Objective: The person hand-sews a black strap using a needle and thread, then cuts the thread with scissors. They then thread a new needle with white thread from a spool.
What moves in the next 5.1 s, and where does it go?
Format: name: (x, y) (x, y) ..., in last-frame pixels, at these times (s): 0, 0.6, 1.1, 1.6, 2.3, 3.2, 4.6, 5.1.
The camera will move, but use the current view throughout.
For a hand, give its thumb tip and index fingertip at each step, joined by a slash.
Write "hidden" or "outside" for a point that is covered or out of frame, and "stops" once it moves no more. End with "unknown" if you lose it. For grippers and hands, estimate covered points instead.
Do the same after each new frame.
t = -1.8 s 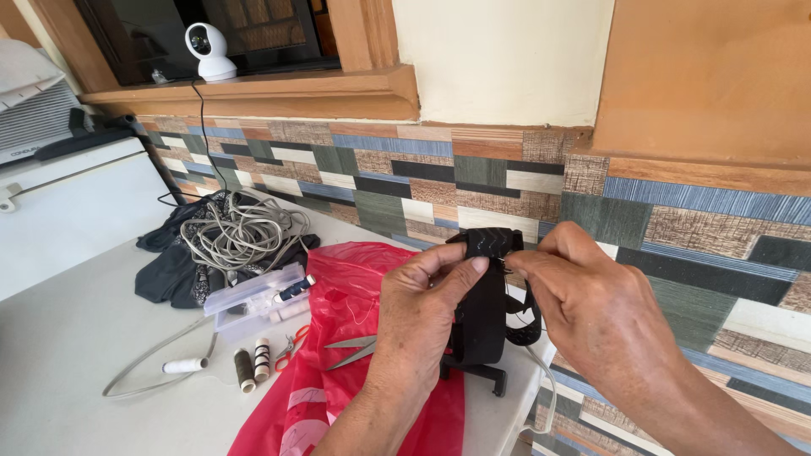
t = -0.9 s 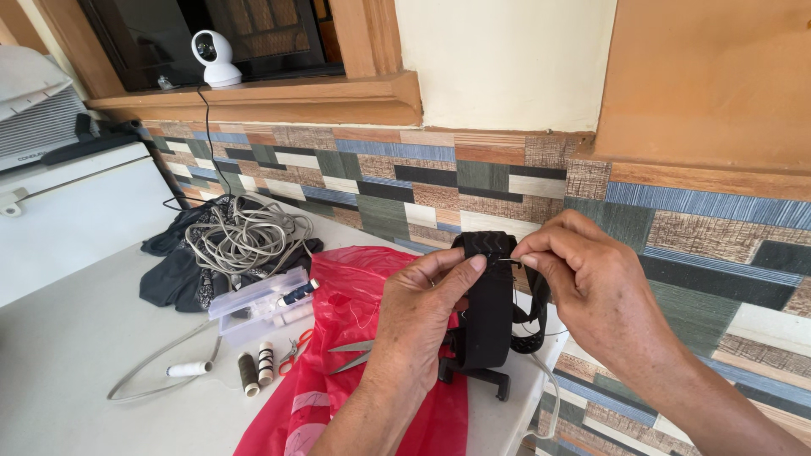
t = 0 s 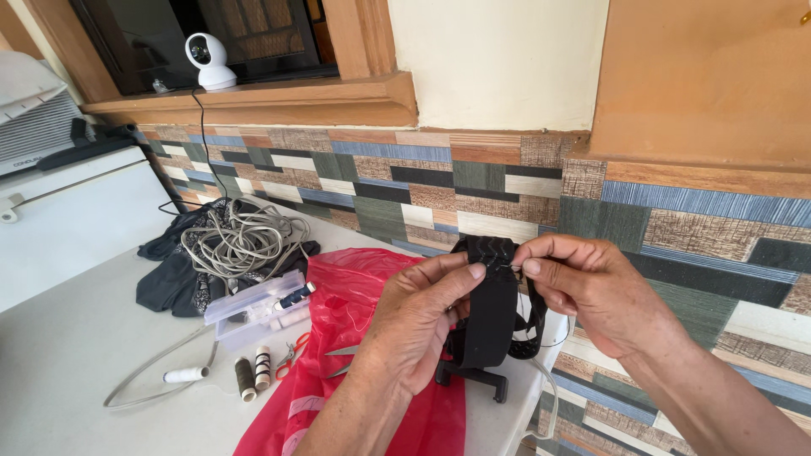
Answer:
sewing needle with black thread: (512, 267) (504, 264) (486, 253) hidden hidden (505, 248) (506, 254) (478, 258)
left hand: (477, 269)/(484, 263) (472, 264)/(479, 261) (471, 266)/(469, 265) (489, 278)/(488, 277) (465, 261)/(465, 248) (474, 258)/(478, 247) (475, 263)/(478, 257) (480, 267)/(478, 266)
right hand: (529, 262)/(515, 263) (519, 264)/(513, 254) (499, 255)/(489, 240) (433, 237)/(434, 246) (794, 126)/(753, 113) (535, 260)/(520, 249) (517, 249)/(508, 257) (503, 257)/(501, 250)

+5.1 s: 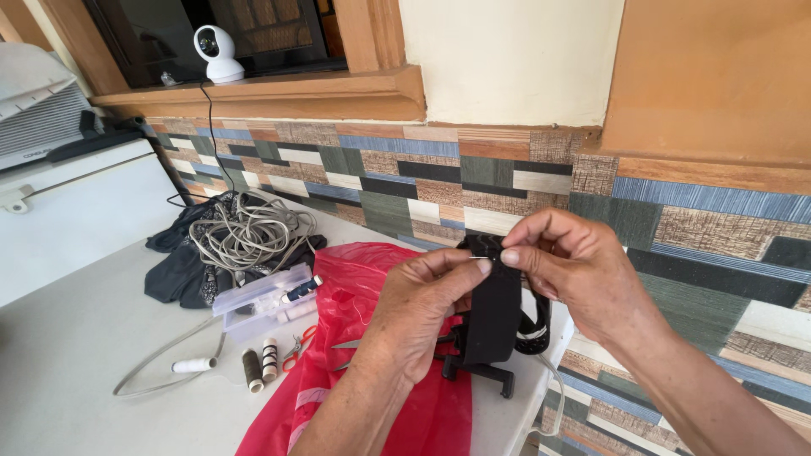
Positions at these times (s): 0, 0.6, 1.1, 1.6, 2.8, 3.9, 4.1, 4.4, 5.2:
black head strap with plastic mount: (495, 312) (488, 302) (487, 312) (486, 313) (484, 303) (485, 310) (485, 307) stops
sewing needle with black thread: (484, 257) (477, 243) hidden hidden hidden hidden (480, 246) (504, 235) (495, 216)
left hand: (485, 266)/(484, 265) (469, 254)/(474, 248) (482, 259)/(484, 260) (482, 260)/(485, 259) (469, 251)/(471, 234) (473, 257)/(473, 241) (466, 256)/(468, 239) (461, 252)/(462, 233) (463, 246)/(462, 229)
right hand: (509, 256)/(507, 249) (510, 251)/(499, 241) (472, 255)/(462, 249) (464, 256)/(476, 253) (604, 218)/(576, 215) (501, 255)/(497, 250) (491, 250)/(491, 239) (502, 229)/(498, 218) (473, 236)/(472, 230)

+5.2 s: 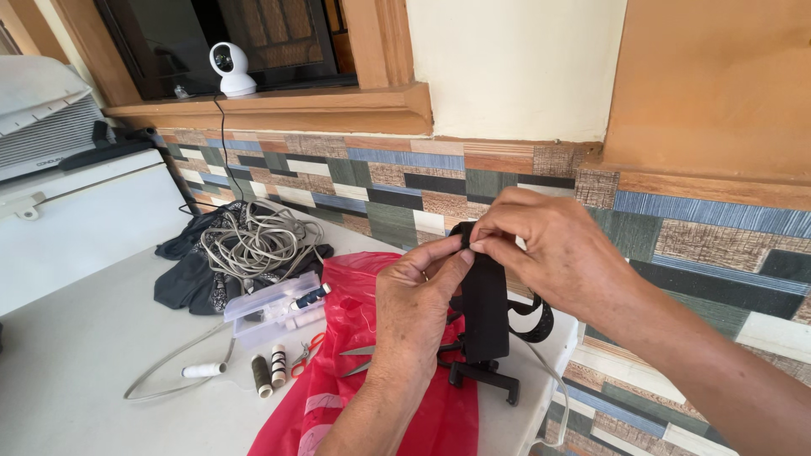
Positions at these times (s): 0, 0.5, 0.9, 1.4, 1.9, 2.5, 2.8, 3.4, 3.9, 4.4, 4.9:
black head strap with plastic mount: (487, 312) (486, 310) (504, 275) (488, 264) (485, 284) (469, 293) (467, 291) (462, 292) (465, 295) (464, 300) (475, 300)
sewing needle with black thread: (501, 227) (495, 215) (526, 188) hidden hidden hidden hidden hidden hidden hidden hidden
left hand: (470, 255)/(469, 239) (466, 251)/(466, 239) (490, 190)/(478, 184) (463, 184)/(459, 183) (445, 211)/(458, 191) (467, 246)/(476, 239) (453, 234)/(470, 226) (448, 225)/(456, 211) (454, 227)/(466, 215) (456, 226)/(472, 215) (467, 233)/(477, 224)
right hand: (480, 246)/(480, 240) (504, 212)/(499, 177) (538, 197)/(533, 197) (504, 182)/(493, 176) (491, 186)/(478, 197) (465, 202)/(455, 203) (466, 196)/(459, 197) (536, 222)/(531, 199) (488, 245)/(484, 219) (489, 235)/(490, 230) (498, 249)/(493, 231)

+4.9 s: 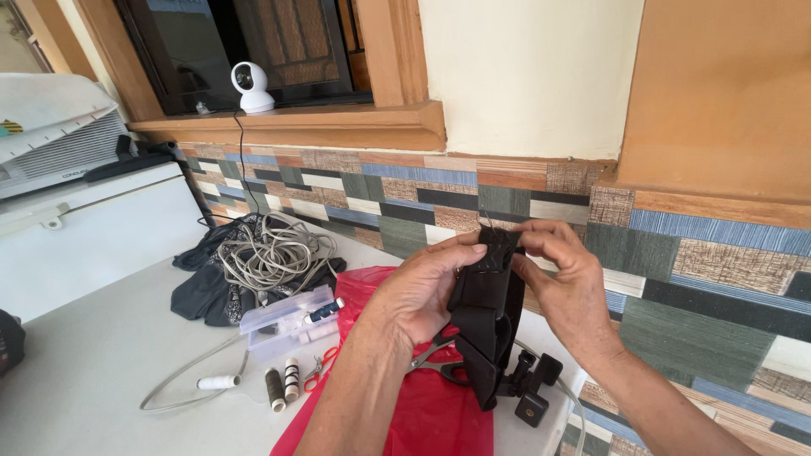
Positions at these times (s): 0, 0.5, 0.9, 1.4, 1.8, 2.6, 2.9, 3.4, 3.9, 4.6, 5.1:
sewing needle with black thread: hidden (514, 265) (525, 270) (549, 243) (610, 230) (548, 247) (528, 252) (527, 260) (523, 263) (507, 249) (488, 243)
left hand: (481, 249)/(491, 240) (482, 256)/(496, 241) (487, 254)/(493, 234) (503, 250)/(503, 238) (493, 247)/(497, 229) (488, 247)/(495, 228) (492, 251)/(495, 229) stops
right hand: (512, 265)/(507, 247) (509, 273)/(503, 267) (541, 298)/(541, 304) (575, 246)/(572, 245) (634, 208)/(631, 214) (621, 254)/(600, 243) (548, 267)/(536, 258) (540, 264)/(529, 260) (534, 267)/(524, 265) (533, 263)/(530, 245) (505, 250)/(495, 236)

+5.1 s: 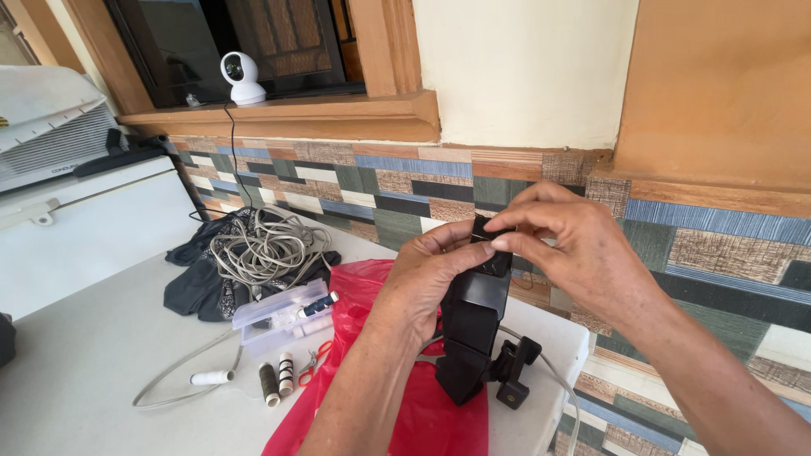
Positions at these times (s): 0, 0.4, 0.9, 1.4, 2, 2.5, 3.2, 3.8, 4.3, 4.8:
sewing needle with black thread: (483, 237) (499, 234) (518, 231) (538, 228) (504, 245) (499, 246) (494, 254) (491, 262) (498, 257) (563, 248)
left hand: (490, 248)/(490, 227) (488, 249)/(488, 230) (477, 243)/(477, 222) (478, 241)/(477, 217) (483, 244)/(481, 221) (483, 246)/(481, 224) (473, 234)/(479, 224) (465, 231)/(476, 227) (464, 226)/(476, 226) (458, 228)/(466, 219)
right hand: (500, 244)/(490, 230) (489, 246)/(488, 244) (641, 164)/(627, 170) (569, 256)/(550, 249) (526, 265)/(520, 253) (506, 252)/(508, 251) (496, 207)/(488, 193) (484, 226)/(471, 180) (508, 271)/(501, 262) (553, 294)/(548, 295)

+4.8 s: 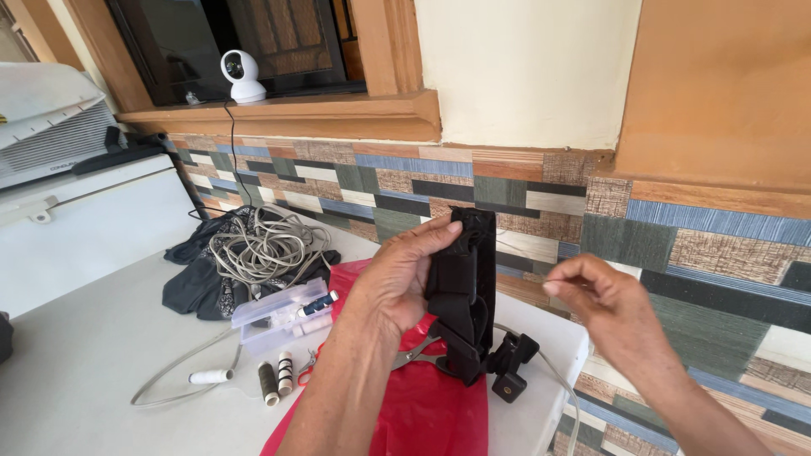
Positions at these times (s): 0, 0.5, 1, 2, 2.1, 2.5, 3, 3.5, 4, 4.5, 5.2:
black head strap with plastic mount: (465, 299) (475, 309) (466, 294) (473, 304) (474, 305) (478, 313) (472, 315) (471, 316) (468, 309) (472, 306) (476, 311)
sewing needle with black thread: (562, 247) (638, 236) (590, 243) (509, 254) (510, 257) (510, 260) (497, 250) (532, 212) (519, 238) (512, 254) (508, 256)
left hand: (457, 226)/(465, 217) (480, 248)/(484, 226) (467, 240)/(468, 217) (481, 246)/(482, 226) (481, 246)/(481, 227) (489, 252)/(491, 233) (484, 249)/(483, 232) (483, 249)/(478, 229) (474, 247)/(473, 225) (480, 249)/(482, 228) (486, 252)/(485, 231)
right hand: (551, 293)/(546, 294) (686, 229)/(681, 234) (625, 240)/(612, 233) (528, 268)/(515, 261) (527, 270)/(514, 263) (517, 261)/(510, 254) (508, 245)/(498, 228) (566, 187)/(557, 188) (605, 251)/(575, 235) (531, 269)/(512, 260) (523, 264)/(509, 261)

